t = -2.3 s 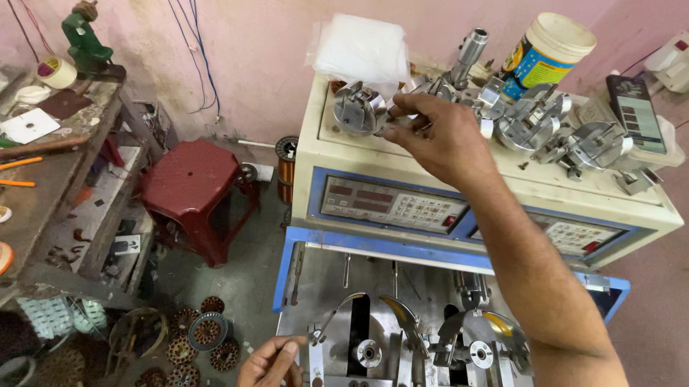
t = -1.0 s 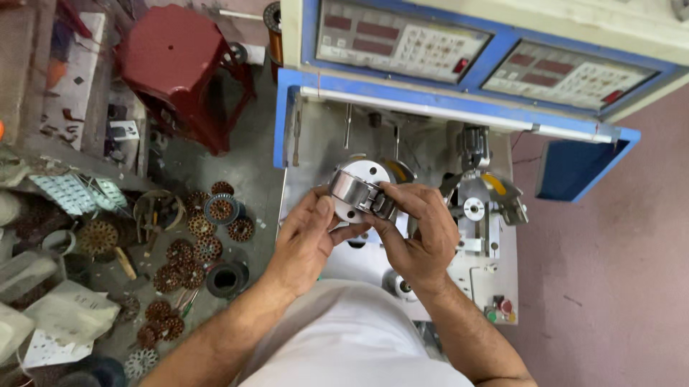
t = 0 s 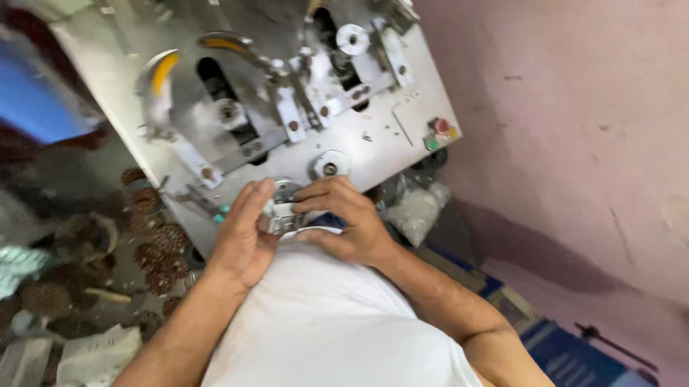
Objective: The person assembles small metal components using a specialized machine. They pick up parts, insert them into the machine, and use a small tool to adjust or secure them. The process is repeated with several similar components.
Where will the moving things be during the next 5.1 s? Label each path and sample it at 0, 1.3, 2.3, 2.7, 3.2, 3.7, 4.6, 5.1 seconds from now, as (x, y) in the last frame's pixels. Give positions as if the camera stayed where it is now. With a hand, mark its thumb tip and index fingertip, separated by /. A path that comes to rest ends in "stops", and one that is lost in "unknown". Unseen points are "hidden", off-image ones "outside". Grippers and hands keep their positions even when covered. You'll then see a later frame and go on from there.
round steel winding fixture: (282, 207) (349, 214) (325, 269) (364, 227) (527, 188) (571, 119) (493, 125) (493, 127)
copper-wound stator: hidden (345, 126) (284, 161) (332, 178) (441, 187) (415, 170) (387, 186) (390, 186)
left hand: (265, 184)/(268, 189) (326, 188)/(319, 192) (285, 165)/(283, 161) (332, 182)/(329, 180) (442, 193)/(443, 176) (468, 202)/(470, 177) (447, 230)/(439, 209) (452, 234)/(458, 209)
right hand: (299, 239)/(299, 207) (357, 210)/(344, 208) (323, 260)/(319, 262) (370, 230)/(368, 224) (552, 198)/(536, 187) (611, 147)/(595, 118) (537, 155)/(515, 117) (534, 149)/(518, 119)

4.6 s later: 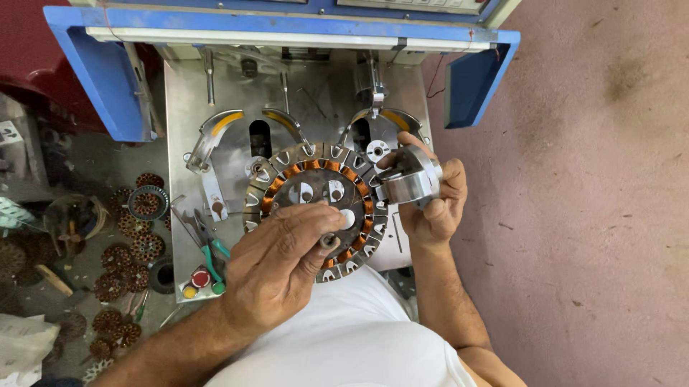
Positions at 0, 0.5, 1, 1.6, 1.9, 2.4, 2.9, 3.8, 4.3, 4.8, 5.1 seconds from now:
round steel winding fixture: (409, 177) (411, 181) (427, 188) (428, 185) (424, 183) (420, 186) (424, 203) (361, 241) (356, 240) (343, 237) (329, 237)
copper-wound stator: (317, 211) (320, 212) (328, 212) (330, 204) (324, 204) (321, 206) (237, 198) (241, 227) (240, 221) (247, 225) (231, 229)
left hand: (341, 243)/(334, 216) (347, 252)/(350, 221) (361, 261)/(374, 237) (353, 245)/(378, 220) (346, 243)/(372, 219) (349, 247)/(373, 222) (256, 214)/(251, 193) (246, 241)/(243, 226) (244, 239)/(243, 228) (254, 251)/(248, 236) (240, 256)/(227, 238)
right hand: (436, 209)/(428, 178) (436, 207)/(432, 181) (447, 216)/(444, 191) (453, 211)/(444, 191) (449, 211)/(441, 188) (444, 213)/(437, 192) (448, 210)/(435, 200) (378, 226)/(357, 229) (377, 223)/(345, 227) (365, 222)/(334, 225) (348, 231)/(341, 235)

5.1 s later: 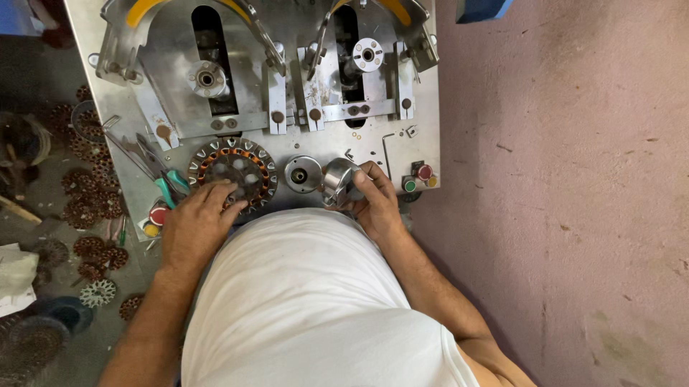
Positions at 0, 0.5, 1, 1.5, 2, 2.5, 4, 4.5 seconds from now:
round steel winding fixture: (340, 181) (277, 175) (260, 259) (249, 252) (258, 219) (261, 195) (321, 184) (309, 152)
copper-wound stator: (233, 175) (200, 157) stops
larger hex key: (385, 153) (385, 153) (385, 153) (385, 153) (380, 136) (332, 118) hidden hidden
left hand: (245, 204)/(230, 184) (231, 164)/(262, 171) (225, 199)/(269, 226) (236, 191)/(257, 219) (234, 159)/(267, 190) (228, 135)/(261, 158) (324, 110)/(336, 154) (284, 78)/(311, 111)
right hand: (361, 175)/(355, 176) (283, 221)/(289, 183) (353, 185)/(351, 171) (402, 141)/(411, 135) (398, 151)/(407, 147) (401, 142)/(404, 124) (376, 194)/(326, 203) (358, 162)/(371, 148)

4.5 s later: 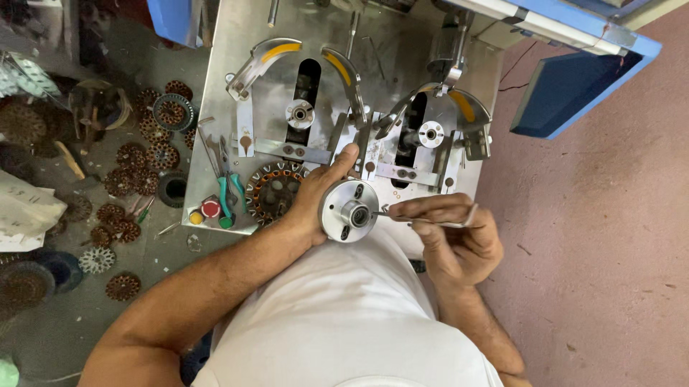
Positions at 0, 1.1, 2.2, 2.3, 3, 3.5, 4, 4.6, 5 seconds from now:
round steel winding fixture: (350, 211) (346, 205) (346, 204) (347, 204) (371, 202) (432, 204) (412, 202) (407, 211) (407, 211)
larger hex key: (431, 220) (392, 202) (399, 192) (408, 189) (407, 229) (463, 228) (439, 214) (432, 204) (440, 201)
small steel slider block: hidden hidden hidden hidden hidden (331, 198) (334, 184) (324, 186) (244, 169)
left hand: (349, 149)/(357, 179) (338, 147)/(361, 164) (336, 144)/(358, 167) (335, 146)/(358, 165) (341, 142)/(344, 181) (337, 145)/(336, 186) (338, 160)/(348, 174) (331, 198)/(343, 174) (259, 179)/(262, 151)
right hand: (423, 224)/(435, 215) (380, 211)/(388, 178) (395, 203)/(404, 167) (406, 197)/(412, 175) (354, 217)/(371, 195) (428, 215)/(430, 206) (415, 213)/(417, 205) (424, 210)/(423, 205) (440, 203)/(444, 198)

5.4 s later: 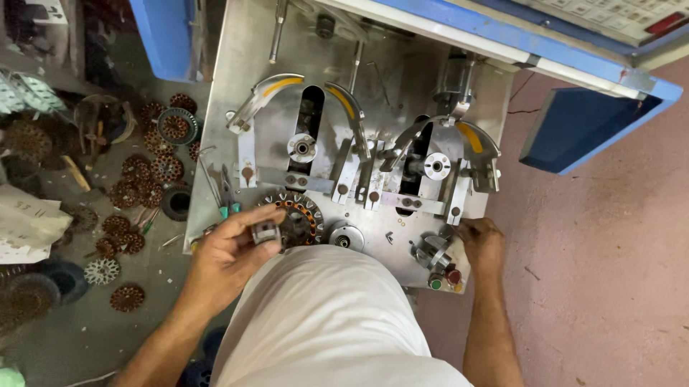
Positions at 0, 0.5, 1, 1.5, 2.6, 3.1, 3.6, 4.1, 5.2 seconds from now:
thin hex key: (381, 82) (381, 82) hidden hidden (272, 220) (278, 213) (282, 241) (290, 269) (291, 246)
small steel slider block: (266, 233) (273, 207) (260, 205) (267, 206) (290, 219) (294, 230) (290, 241) (289, 263) (287, 238)
left hand: (274, 246)/(272, 210) (277, 227)/(282, 189) (265, 219)/(269, 190) (274, 217)/(279, 191) (304, 233)/(298, 202) (305, 238)/(295, 211) (301, 254)/(297, 226) (303, 277)/(304, 252) (302, 252)/(302, 226)
right hand: (459, 227)/(463, 223) (362, 114)/(361, 105) (364, 68)/(372, 60) (380, 80)/(385, 71) (335, 227)/(313, 211) (331, 239)/(313, 220) (321, 256)/(311, 239) (327, 268)/(312, 257) (331, 243)/(345, 233)

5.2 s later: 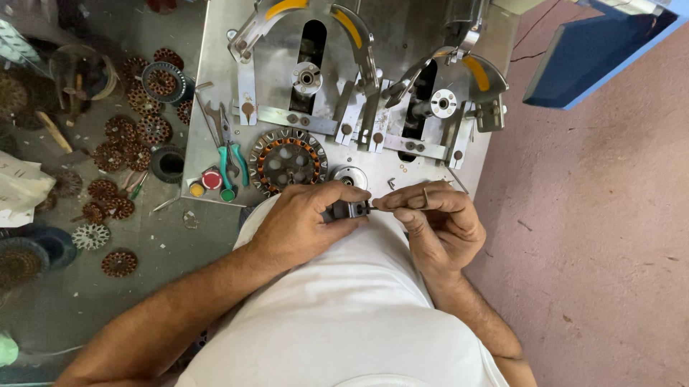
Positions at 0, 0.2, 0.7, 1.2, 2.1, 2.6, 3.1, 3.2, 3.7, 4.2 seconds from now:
thin hex key: (405, 207) (399, 208) (392, 202) (405, 196) (413, 212) (429, 196) (436, 188) (437, 187) (443, 182) (401, 206)
small steel slider block: (348, 210) (348, 209) (350, 212) (353, 212) (355, 215) stops
small slotted steel plate: hidden hidden hidden hidden hidden hidden (369, 223) (370, 220) (417, 201) (383, 207)
left hand: (365, 224)/(363, 197) (365, 224)/(365, 199) (366, 228)/(368, 200) (369, 229)/(368, 203) (371, 231)/(376, 205) (371, 232)/(381, 204) (373, 240)/(380, 212) (371, 241)/(372, 200) (368, 240)/(371, 203) (362, 235)/(372, 207)
right hand: (402, 212)/(419, 202) (394, 212)/(405, 205) (390, 210)/(393, 188) (397, 212)/(408, 180) (401, 218)/(399, 209) (430, 201)/(436, 187) (384, 202)/(383, 211) (379, 201)/(382, 209) (430, 188)/(424, 194) (394, 205)/(388, 210)

